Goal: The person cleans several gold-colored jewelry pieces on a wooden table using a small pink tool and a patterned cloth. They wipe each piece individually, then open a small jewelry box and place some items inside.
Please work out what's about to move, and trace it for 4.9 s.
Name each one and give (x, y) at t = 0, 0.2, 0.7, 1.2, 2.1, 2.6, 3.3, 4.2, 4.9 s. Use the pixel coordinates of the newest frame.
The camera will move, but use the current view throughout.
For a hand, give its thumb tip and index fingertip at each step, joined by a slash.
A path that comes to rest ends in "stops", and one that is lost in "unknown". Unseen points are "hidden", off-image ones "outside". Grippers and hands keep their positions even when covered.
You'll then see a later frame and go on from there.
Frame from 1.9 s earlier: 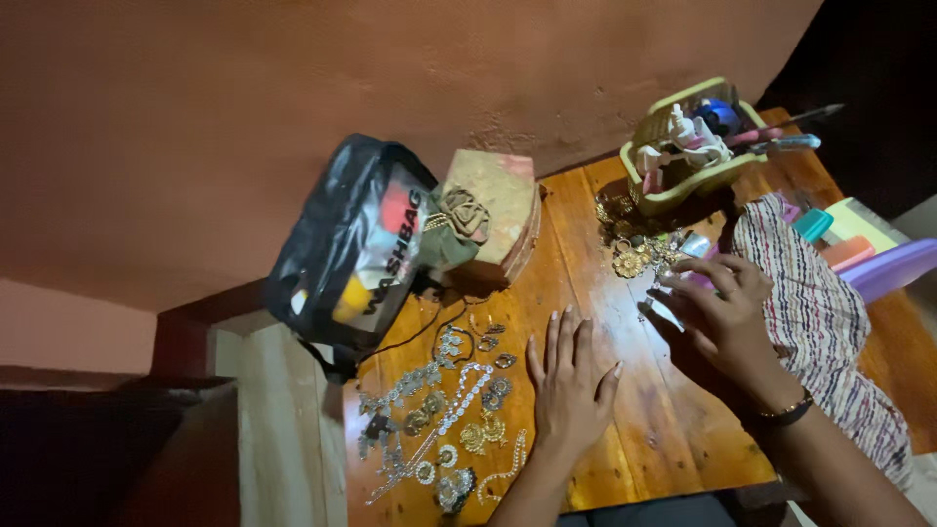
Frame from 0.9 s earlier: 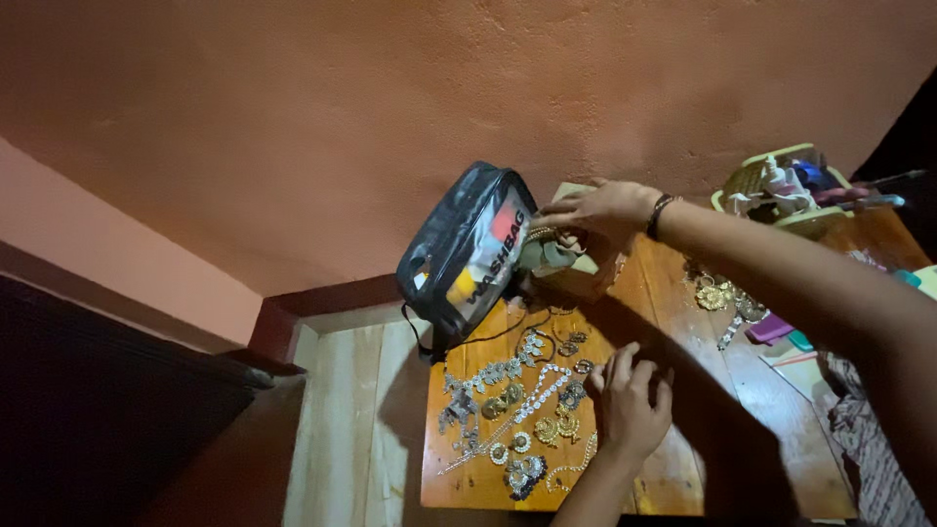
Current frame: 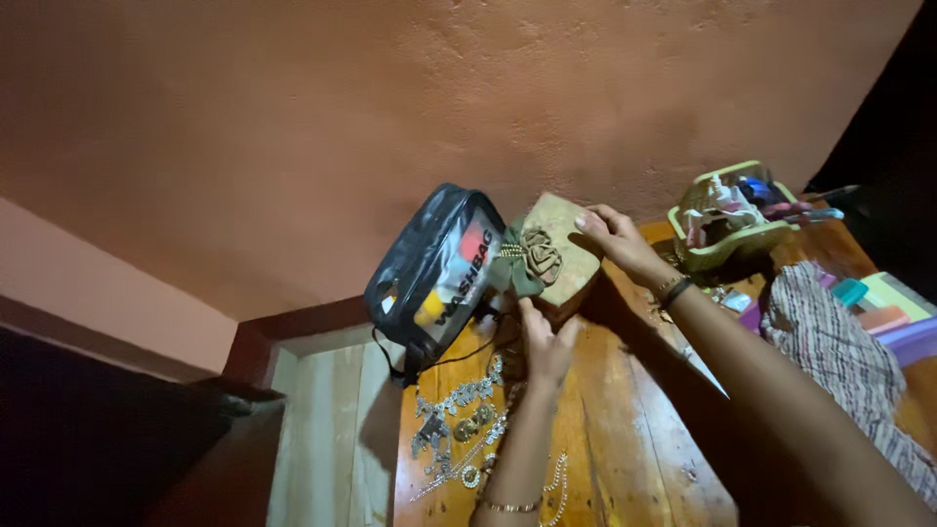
jewelry box with fabric flower and mirrored lid: (558, 258) (586, 275) (676, 460) (680, 459) (666, 400) stops
silver bell earring with dark beads: (491, 503) (491, 503) (491, 503) (491, 503) (491, 503) (491, 503) (491, 503) (491, 503) (493, 481)
left hand: (575, 321)/(526, 295) (584, 379)/(532, 328) outside/(592, 447) (654, 505)/(600, 434) (661, 491)/(597, 407) (512, 459)/(493, 433) (476, 448)/(466, 431) (458, 449)/(457, 435) (457, 451)/(457, 438)
right hand: (577, 221)/(574, 217) (634, 265)/(632, 239) outside/(750, 434) (720, 430)/(730, 388) (706, 307)/(702, 310) (727, 358)/(736, 341) (522, 459)/(519, 447) (510, 464)/(501, 444) (506, 468)/(495, 451)

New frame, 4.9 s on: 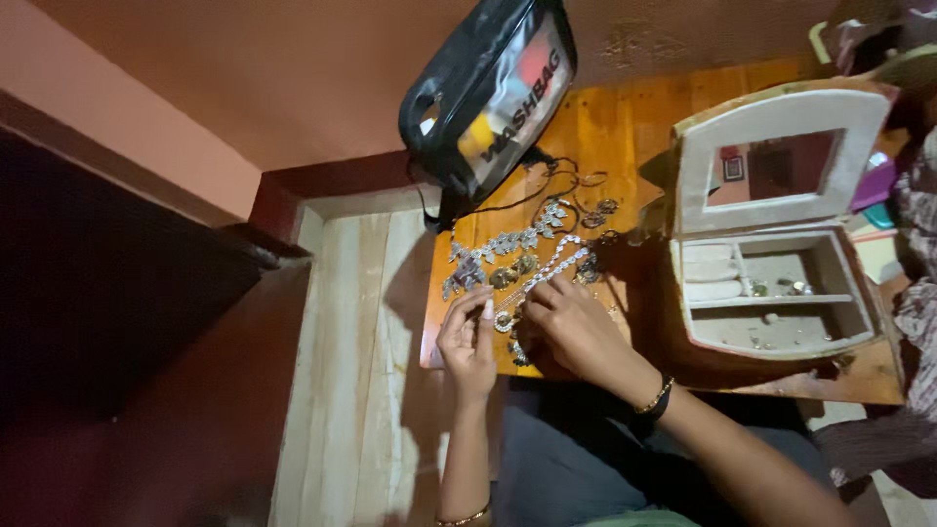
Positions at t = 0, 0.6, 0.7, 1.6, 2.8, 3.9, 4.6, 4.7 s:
silver bell earring with dark beads: (527, 337) (727, 277) (746, 267) (755, 260) (767, 272) (744, 289) stops
left hand: (488, 309)/(489, 297) (481, 314)/(479, 300) (481, 314)/(480, 300) (483, 315)/(483, 303) (771, 303)/(757, 239) (762, 306)/(757, 231) (762, 307)/(752, 218) (759, 307)/(749, 212)
right hand: (540, 329)/(529, 312) (730, 270)/(732, 258) (755, 258)/(761, 244) (765, 270)/(748, 247) (786, 285)/(767, 252) (764, 295)/(744, 265) (766, 291)/(739, 271) (766, 298)/(741, 273)

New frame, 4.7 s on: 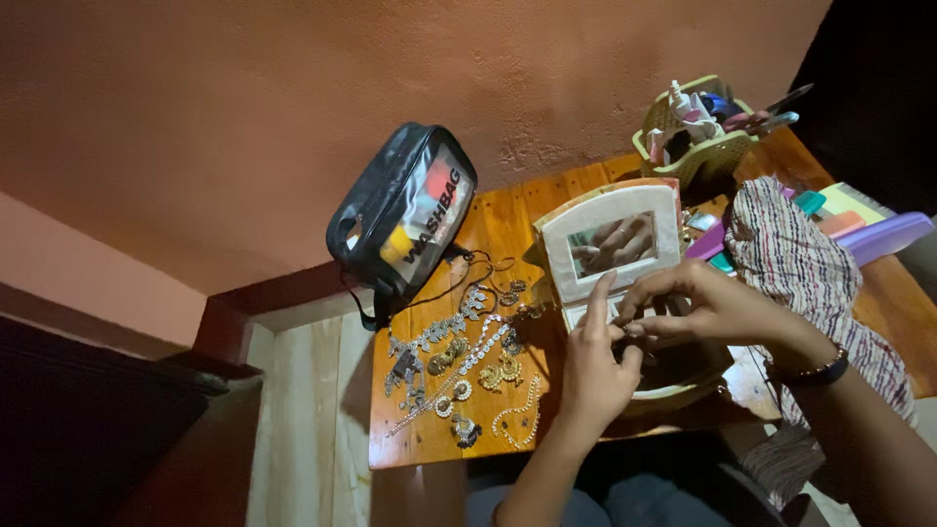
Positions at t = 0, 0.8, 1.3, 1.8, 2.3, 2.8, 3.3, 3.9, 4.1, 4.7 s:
left hand: (636, 341)/(609, 268) (637, 343)/(609, 266) (603, 296)/(577, 271) (581, 279)/(535, 230) (578, 281)/(537, 239) (579, 288)/(537, 245) (578, 283)/(553, 252) (586, 273)/(524, 243) (591, 273)/(546, 253) (592, 268)/(542, 249)
right hand: (642, 333)/(621, 315) (636, 334)/(619, 311) (649, 318)/(636, 306) (636, 318)/(633, 303) (639, 320)/(628, 308) (637, 314)/(630, 299) (641, 316)/(630, 299) (643, 321)/(630, 302) (646, 318)/(633, 295) (646, 312)/(642, 293)

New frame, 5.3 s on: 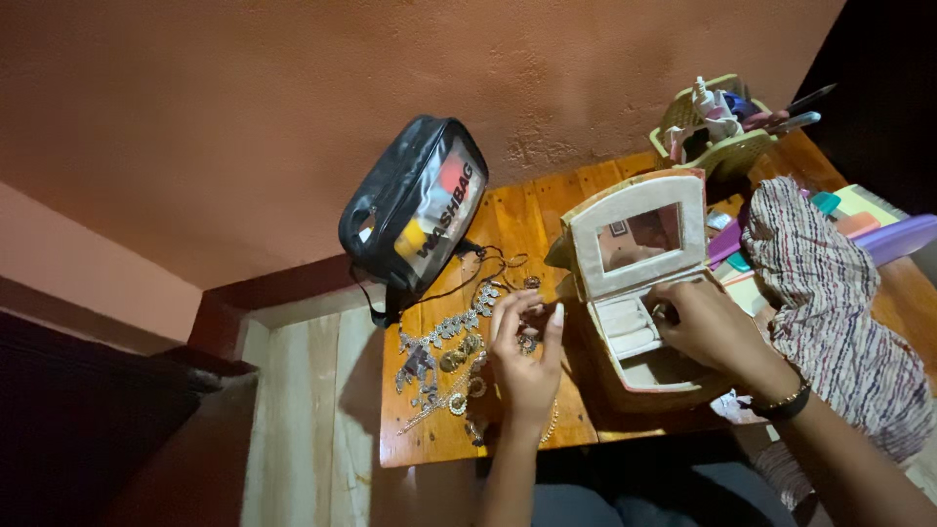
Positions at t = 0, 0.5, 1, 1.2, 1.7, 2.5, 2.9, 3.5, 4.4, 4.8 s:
silver bell earring with dark beads: (476, 430) (476, 430) (476, 430) (476, 430) (476, 430) (476, 430) (476, 430) (461, 408) (508, 399) (651, 333)
left hand: (559, 313)/(543, 300) (642, 332)/(625, 312) (677, 362)/(666, 328) (683, 365)/(671, 335) (651, 367)/(637, 338) (513, 345)/(501, 328) (438, 358)/(425, 344) (425, 368)/(410, 352) (463, 360)/(455, 344) (648, 350)/(637, 319)
right hand: (663, 325)/(650, 299) (666, 301)/(653, 286) (669, 317)/(661, 305) (668, 317)/(665, 306) (676, 320)/(657, 307) (663, 302)/(649, 289) (654, 292)/(654, 280) (470, 415)/(474, 395) (507, 413)/(498, 385) (664, 328)/(653, 305)

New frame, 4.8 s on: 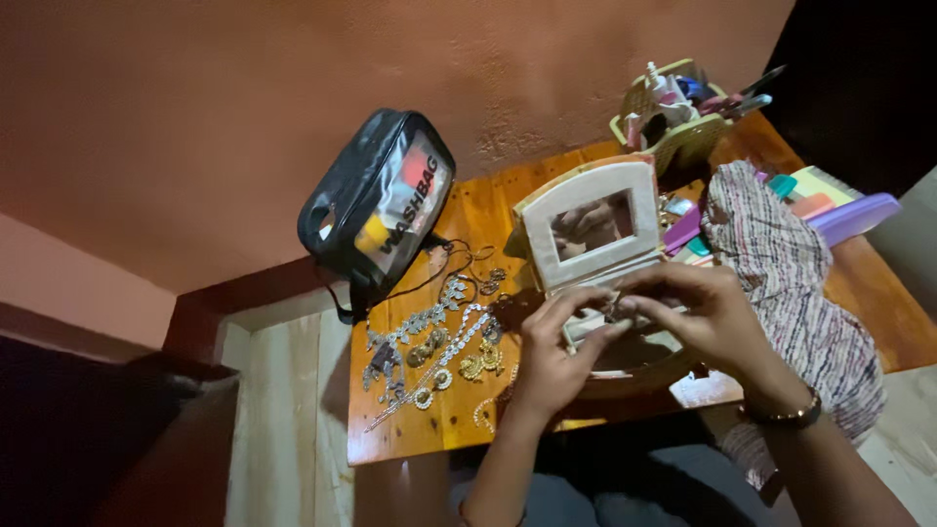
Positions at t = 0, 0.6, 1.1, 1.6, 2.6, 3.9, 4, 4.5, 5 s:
silver bell earring with dark beads: (612, 306) (639, 277) (608, 261) (606, 262) (563, 273) (554, 279) (553, 279) (545, 249) (541, 230)
left hand: (615, 326)/(605, 296) (627, 282)/(633, 269) (607, 270)/(603, 245) (607, 271)/(603, 246) (560, 288)/(552, 273) (556, 296)/(551, 287) (556, 294)/(551, 285) (549, 270)/(548, 255) (544, 248)/(540, 237)
right hand: (632, 305)/(622, 283) (658, 264)/(647, 252) (646, 285)/(643, 279) (650, 303)/(644, 286) (613, 304)/(598, 281) (612, 310)/(590, 291) (610, 310)/(591, 291) (606, 302)/(599, 289) (621, 301)/(601, 289)

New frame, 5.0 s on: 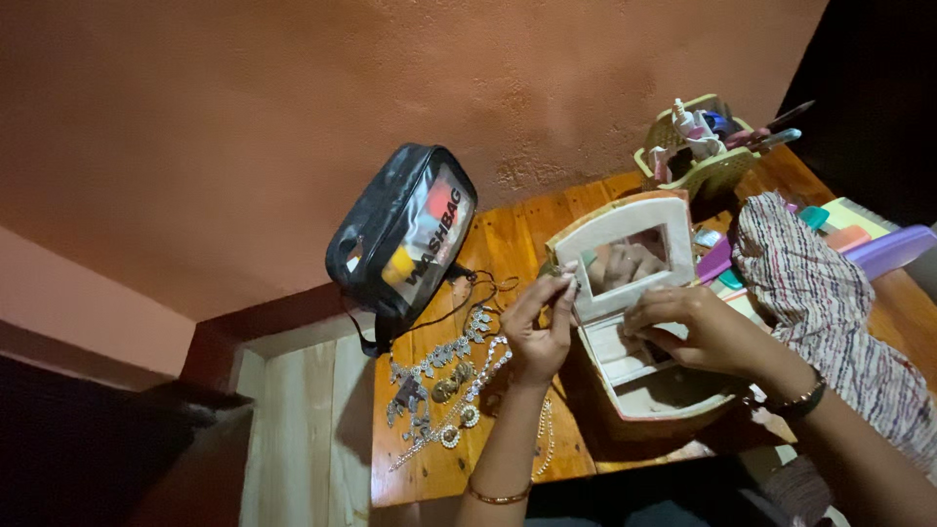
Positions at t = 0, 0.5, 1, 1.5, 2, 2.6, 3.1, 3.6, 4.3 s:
right hand: (648, 342)/(627, 330) (652, 344)/(627, 332) (652, 348)/(630, 333) (688, 374)/(683, 352) (660, 355)/(621, 332) (654, 349)/(627, 331) (688, 382)/(683, 364) (688, 389)/(704, 393) (658, 374)/(651, 360)

